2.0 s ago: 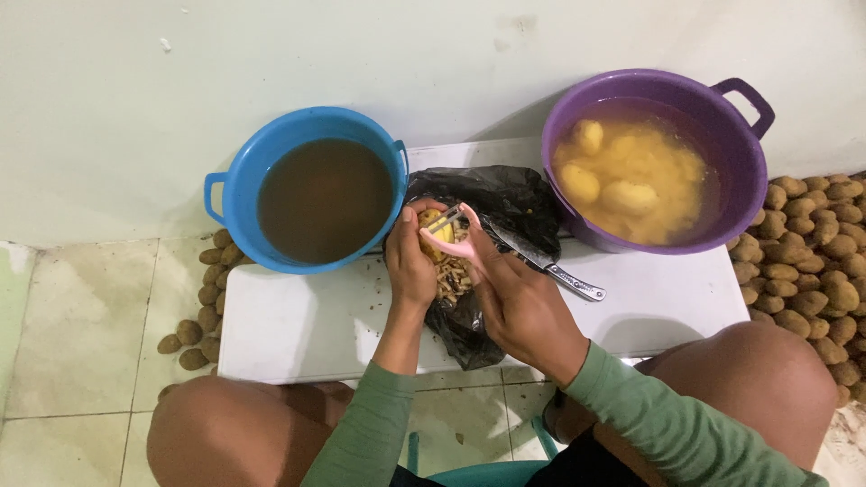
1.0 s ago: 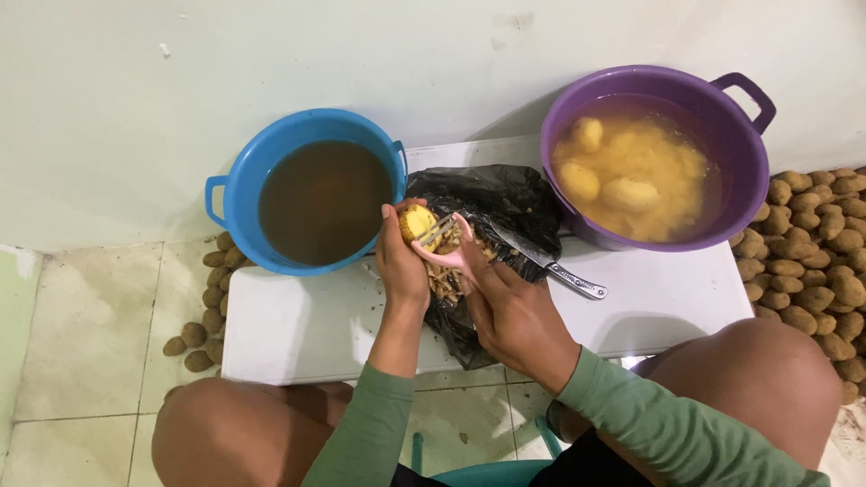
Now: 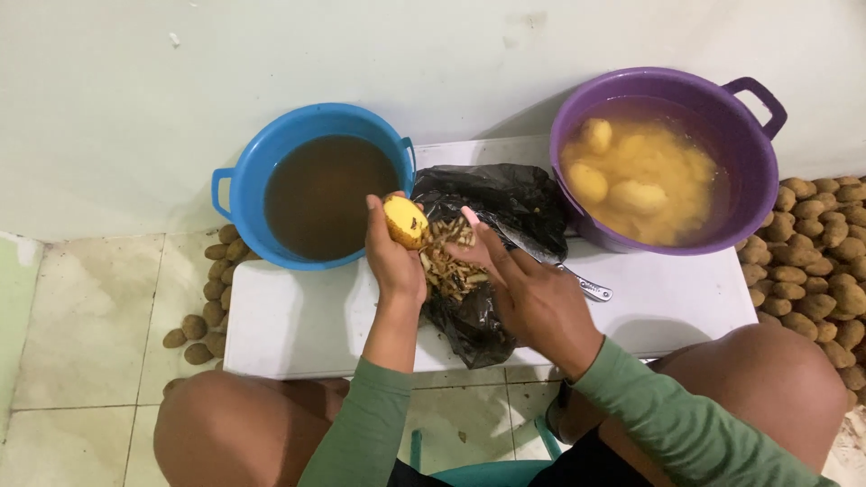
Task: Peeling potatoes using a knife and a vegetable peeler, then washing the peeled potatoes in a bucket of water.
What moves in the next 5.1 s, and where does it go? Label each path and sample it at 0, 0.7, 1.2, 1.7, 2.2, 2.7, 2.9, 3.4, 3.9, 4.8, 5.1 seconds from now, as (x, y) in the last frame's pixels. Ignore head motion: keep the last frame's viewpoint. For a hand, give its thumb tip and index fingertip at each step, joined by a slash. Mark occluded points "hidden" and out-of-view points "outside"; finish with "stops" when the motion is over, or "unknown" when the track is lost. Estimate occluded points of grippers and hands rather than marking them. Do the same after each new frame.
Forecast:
partly peeled potato: (405, 222) (425, 220) (448, 227) (447, 235) (441, 231) (436, 228) (435, 227) (446, 232) (439, 228) (426, 227) (427, 222)
pink vegetable peeler: (475, 252) (512, 214) (492, 225) (471, 241) (466, 247) (463, 251) (464, 253) (469, 247) (462, 251) stops
left hand: (368, 201)/(404, 192) (423, 217)/(415, 192) (422, 210)/(444, 196) (420, 210)/(451, 213) (406, 211)/(437, 213) (396, 212)/(429, 210) (399, 211)/(429, 209) (412, 207)/(448, 208) (408, 214)/(435, 209) (389, 214)/(423, 211) (388, 211)/(421, 204)
right hand: (495, 278)/(481, 227) (522, 243)/(530, 197) (504, 247)/(504, 201) (484, 264)/(478, 222) (478, 279)/(474, 231) (475, 283)/(472, 233) (476, 284)/(473, 235) (481, 278)/(476, 230) (475, 285)/(471, 233) (474, 296)/(467, 243) (475, 288)/(471, 241)

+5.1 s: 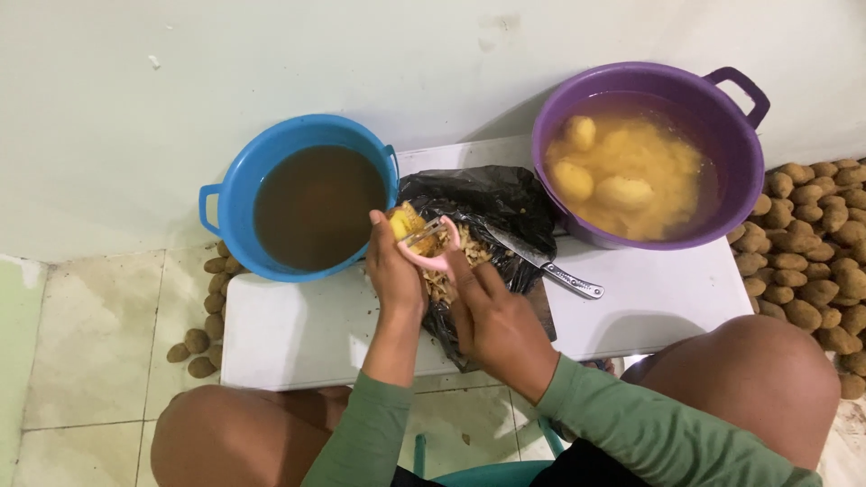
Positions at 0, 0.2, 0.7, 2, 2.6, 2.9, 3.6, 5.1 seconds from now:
left hand: (371, 220)/(405, 211) (378, 208)/(416, 209) (378, 216)/(415, 227) (365, 226)/(396, 230) (389, 211)/(410, 212) (385, 220)/(405, 224) (375, 225)/(388, 217) (388, 204)/(429, 207)

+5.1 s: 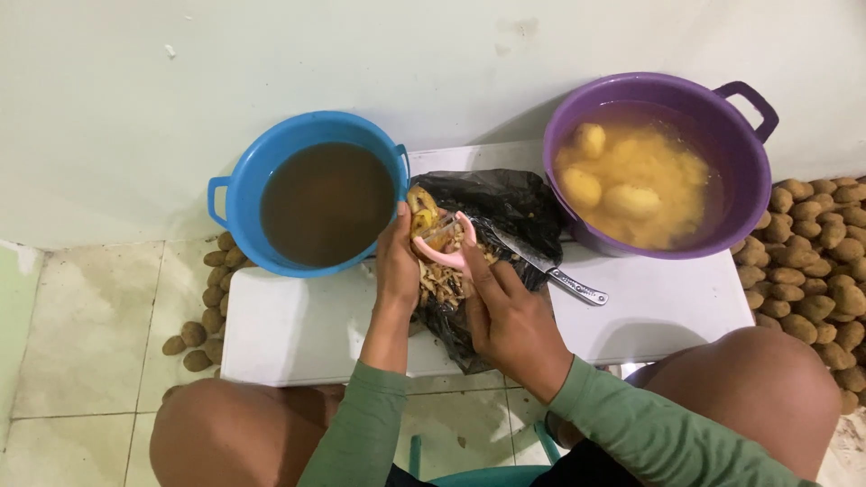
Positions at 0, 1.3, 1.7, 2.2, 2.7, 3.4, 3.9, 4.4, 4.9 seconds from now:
left hand: (402, 202)/(442, 206) (400, 223)/(397, 212) (401, 210)/(430, 207) (404, 216)/(429, 216) (404, 221)/(431, 224) (403, 215)/(427, 209) (410, 218)/(411, 206) (396, 220)/(398, 210) (389, 217)/(400, 216)
right hand: (477, 289)/(466, 241) (469, 298)/(460, 245) (475, 286)/(471, 238) (470, 287)/(466, 241) (468, 293)/(460, 244) (473, 289)/(467, 239) (471, 295)/(462, 245) (469, 300)/(458, 250) (460, 310)/(463, 258)

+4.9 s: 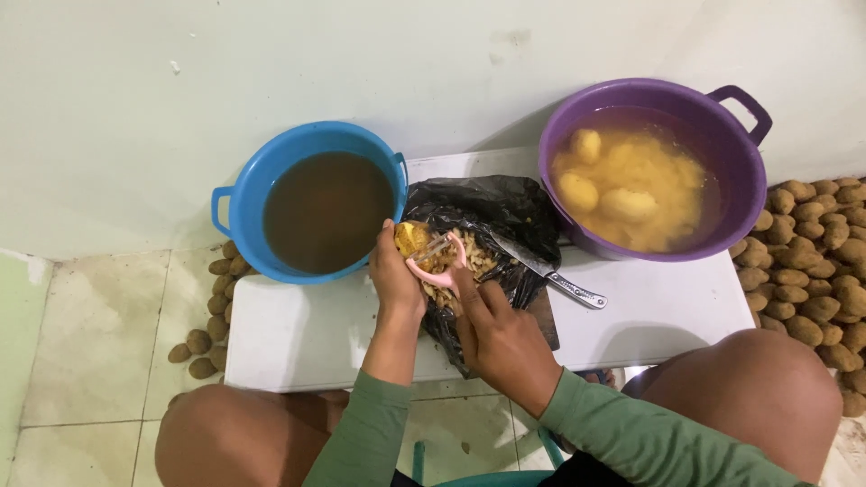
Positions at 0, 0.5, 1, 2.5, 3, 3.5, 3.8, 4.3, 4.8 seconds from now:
partly peeled potato: (411, 239) (425, 234) (419, 237) (387, 235) (409, 246) (424, 247) (424, 246) (436, 245) (435, 240)
pink vegetable peeler: (448, 277) (458, 273) (451, 275) (446, 293) (484, 255) (490, 254) (504, 245) (497, 238) (499, 234)
left hand: (386, 225)/(398, 223) (401, 206)/(434, 219) (392, 216)/(420, 219) (357, 211)/(391, 219) (427, 223)/(422, 225) (445, 237)/(441, 240) (451, 235)/(436, 242) (424, 227)/(439, 214) (415, 219)/(446, 209)
right hand: (457, 315)/(458, 264) (477, 303)/(465, 254) (470, 307)/(460, 257) (456, 325)/(455, 277) (499, 280)/(487, 243) (503, 281)/(493, 246) (515, 271)/(507, 234) (517, 262)/(503, 227) (510, 256)/(502, 219)

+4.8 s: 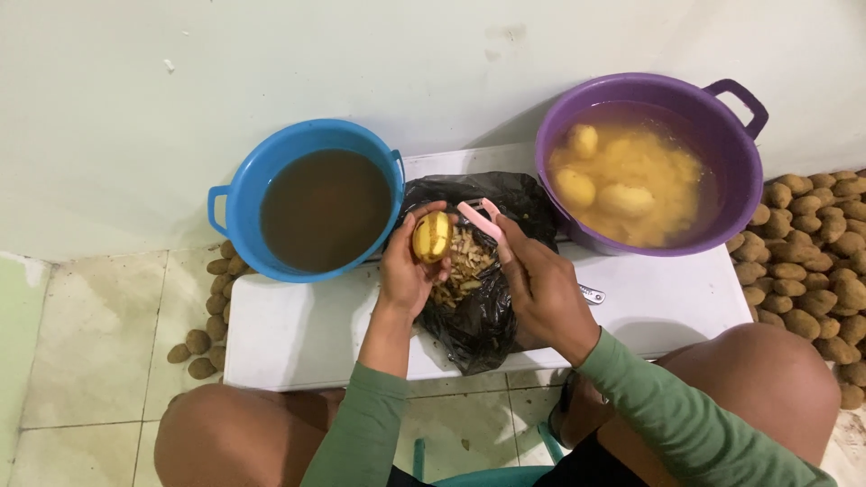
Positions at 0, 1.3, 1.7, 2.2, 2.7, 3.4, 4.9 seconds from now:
partly peeled potato: (432, 237) (461, 237) (447, 237) (444, 245) (444, 245) (435, 236) (424, 238)
pink vegetable peeler: (495, 230) (521, 209) (483, 243) (466, 255) (462, 257) (459, 262) (454, 270)
left hand: (411, 216)/(443, 206) (457, 245)/(460, 211) (409, 221)/(439, 210) (414, 222)/(448, 222) (414, 218)/(459, 238) (407, 218)/(445, 222) (402, 210)/(438, 228)
right hand: (506, 252)/(498, 215) (506, 240)/(514, 229) (480, 271)/(495, 220) (479, 279)/(467, 241) (476, 287)/(468, 242) (468, 290)/(461, 246) (469, 295)/(459, 248)

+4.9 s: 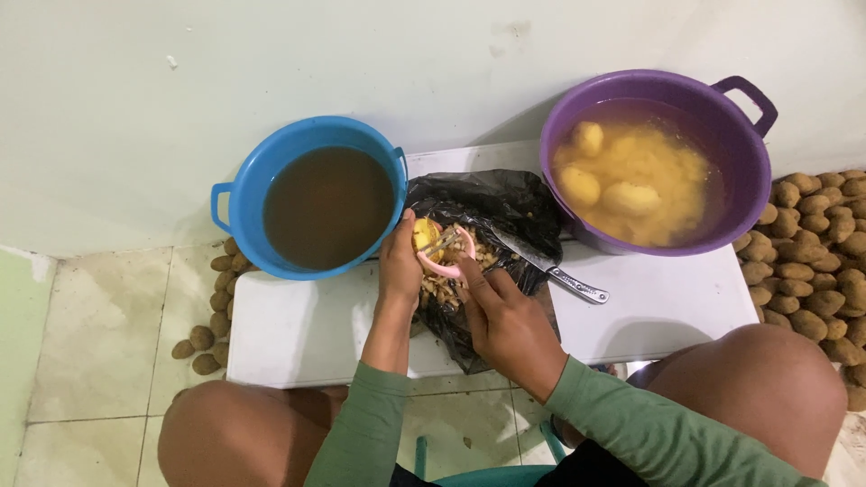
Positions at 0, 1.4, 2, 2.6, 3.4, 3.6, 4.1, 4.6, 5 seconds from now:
partly peeled potato: (428, 237) (422, 238) (401, 229) (426, 228) (436, 246) (433, 244) (425, 246) (424, 243) (440, 241)
pink vegetable peeler: (457, 269) (454, 268) (469, 255) (460, 263) (485, 249) (482, 252) (501, 244) (528, 232) (493, 237)
left hand: (406, 209)/(441, 227) (401, 220)/(428, 226) (371, 207)/(404, 207) (393, 216)/(426, 209) (475, 236)/(457, 229) (465, 232)/(454, 229) (443, 236)/(440, 239) (444, 216)/(422, 221) (426, 233)/(436, 214)
right hand: (472, 295)/(462, 247) (468, 293)/(456, 248) (486, 283)/(473, 240) (476, 288)/(465, 246) (506, 272)/(495, 236) (503, 273)/(489, 242) (517, 268)/(511, 234) (538, 248)/(539, 243) (503, 254)/(493, 228)

